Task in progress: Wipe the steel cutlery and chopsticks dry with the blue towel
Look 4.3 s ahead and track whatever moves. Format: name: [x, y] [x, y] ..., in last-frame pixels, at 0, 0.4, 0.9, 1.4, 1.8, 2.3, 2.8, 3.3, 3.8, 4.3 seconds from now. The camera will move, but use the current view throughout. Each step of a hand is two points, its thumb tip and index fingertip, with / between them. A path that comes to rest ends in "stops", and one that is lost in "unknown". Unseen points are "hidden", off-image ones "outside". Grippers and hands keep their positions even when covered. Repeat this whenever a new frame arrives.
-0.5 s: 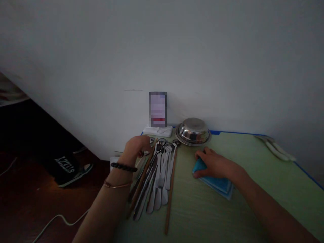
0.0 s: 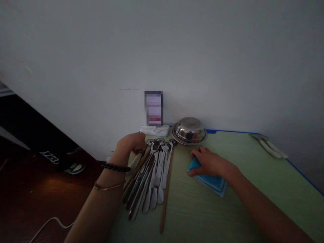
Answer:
blue towel: [208, 178] [208, 178] [226, 158] [227, 126] [210, 125] [208, 135] [237, 125] [205, 124] [214, 140] [228, 143]
white-handled steel fork: [139, 156] [147, 147] [166, 131] [189, 111] [183, 110] [184, 115] [184, 125] [187, 122] [197, 125] [208, 127]
left hand: [147, 149]/[145, 149] [158, 135]/[154, 139] [177, 130]/[176, 133] [203, 113]/[198, 122] [204, 112]/[196, 118] [195, 124]/[195, 122] [190, 131]/[190, 138] [195, 129]/[196, 134] [202, 128]/[192, 132] [186, 128]/[191, 123]
right hand: [191, 175]/[192, 159] [191, 174]/[193, 159] [216, 143]/[211, 135] [233, 108]/[227, 102] [214, 127]/[215, 115] [220, 120]/[212, 123] [236, 112]/[238, 108] [207, 123]/[201, 121] [209, 126]/[208, 130] [224, 128]/[220, 132]

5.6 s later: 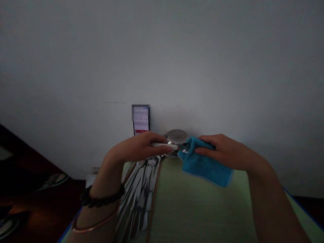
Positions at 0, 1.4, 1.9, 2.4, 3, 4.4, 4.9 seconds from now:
blue towel: [205, 163] [202, 161] [199, 158] [197, 157] [197, 159] [206, 166] [206, 165]
white-handled steel fork: [173, 146] [175, 149] [174, 149] [175, 148] [175, 149] [183, 149] [183, 142]
left hand: [174, 149]/[170, 155] [175, 151]/[165, 160] [174, 154]/[168, 157] [176, 155]/[171, 156] [177, 155]/[171, 157] [183, 153]/[179, 153] [181, 148]/[180, 142]
right hand: [197, 150]/[196, 153] [196, 150]/[188, 145] [195, 151]/[184, 146] [195, 152]/[182, 145] [193, 153]/[181, 148] [194, 152]/[191, 152] [193, 147]/[196, 152]

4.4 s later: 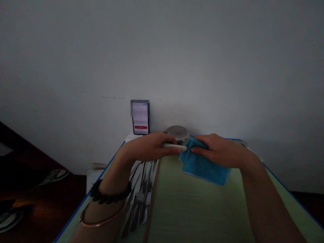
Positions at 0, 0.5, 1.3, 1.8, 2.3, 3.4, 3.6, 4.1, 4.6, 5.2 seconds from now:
blue towel: [204, 163] [203, 162] [196, 149] [198, 151] [203, 153] [199, 153] [200, 153] [199, 160] [199, 163] [198, 159]
white-handled steel fork: [181, 147] [182, 140] [180, 146] [171, 143] [169, 143] [170, 147] [171, 146] [171, 143] [173, 143] [174, 138]
left hand: [182, 151]/[178, 151] [180, 146]/[179, 140] [180, 147]/[172, 159] [172, 149]/[167, 153] [164, 149]/[163, 151] [168, 150]/[167, 147] [168, 148]/[166, 145] [170, 146]/[171, 142] [170, 145]/[172, 143] [169, 138]/[175, 135]
right hand: [192, 149]/[190, 150] [191, 145]/[194, 149] [194, 142]/[189, 142] [198, 146]/[184, 135] [203, 143]/[194, 144] [198, 148]/[188, 145] [198, 149]/[189, 149] [193, 153]/[191, 158] [189, 153]/[190, 158] [190, 150]/[191, 156]

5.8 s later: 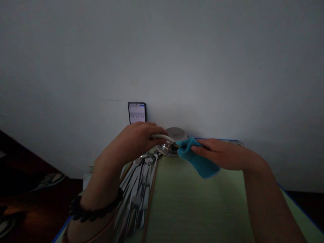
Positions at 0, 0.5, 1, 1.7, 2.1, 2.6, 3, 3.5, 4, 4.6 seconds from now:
blue towel: [197, 159] [201, 162] [194, 163] [200, 172] [199, 167] [198, 166] [204, 169] [193, 158] [190, 155] [185, 151]
white-handled steel fork: [170, 139] [173, 139] [173, 142] [174, 146] [176, 144] [177, 144] [170, 147] [166, 144] [165, 144] [173, 137]
left hand: [166, 140]/[168, 137] [169, 141]/[169, 138] [170, 144]/[171, 140] [172, 148]/[169, 150] [177, 145]/[172, 148] [175, 149]/[174, 147] [168, 154]/[166, 152] [167, 152]/[170, 147] [165, 151]/[167, 146] [172, 143]/[167, 142]
right hand: [192, 149]/[192, 155] [190, 147]/[188, 152] [187, 150]/[190, 158] [189, 157]/[185, 156] [189, 152]/[189, 154] [187, 146]/[192, 153] [192, 157]/[190, 155] [190, 140]/[195, 153] [189, 136]/[196, 147] [180, 144]/[184, 138]

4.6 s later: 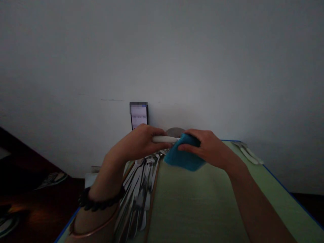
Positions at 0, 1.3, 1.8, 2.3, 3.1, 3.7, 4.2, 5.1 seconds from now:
blue towel: [185, 154] [202, 168] [199, 170] [195, 158] [203, 159] [197, 158] [193, 159] [200, 169]
white-handled steel fork: [173, 140] [180, 146] [176, 146] [178, 143] [168, 145] [167, 148] [172, 149] [179, 149]
left hand: [172, 146]/[168, 144] [179, 149]/[179, 146] [176, 147]/[172, 152] [177, 149]/[174, 150] [164, 150]/[164, 151] [165, 152]/[163, 154] [173, 151]/[169, 152] [179, 153]/[174, 157]
right hand: [179, 146]/[184, 141] [187, 156]/[185, 153] [186, 150]/[184, 146] [187, 148]/[186, 149] [197, 147]/[197, 156] [195, 148]/[184, 137] [189, 148]/[180, 144] [189, 150]/[195, 157]

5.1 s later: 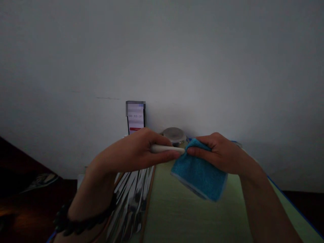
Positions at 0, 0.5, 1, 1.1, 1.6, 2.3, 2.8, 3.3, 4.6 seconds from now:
blue towel: [199, 171] [202, 174] [199, 172] [198, 170] [201, 171] [201, 129] [196, 129] [201, 127] [199, 167]
white-handled steel fork: [177, 150] [173, 152] [175, 149] [175, 146] [177, 149] [185, 130] [182, 132] [196, 143] [174, 156]
left hand: [178, 155]/[172, 158] [172, 157]/[167, 161] [173, 153]/[172, 157] [171, 151]/[170, 155] [177, 154]/[170, 158] [189, 130]/[181, 141] [189, 133]/[183, 144] [204, 147]/[196, 155] [175, 160]/[163, 166]
right hand: [188, 151]/[194, 159] [190, 159]/[181, 155] [187, 152]/[189, 156] [190, 150]/[188, 153] [188, 153]/[189, 154] [211, 116]/[204, 117] [216, 114]/[201, 115] [211, 119]/[205, 130] [192, 162]/[187, 159]

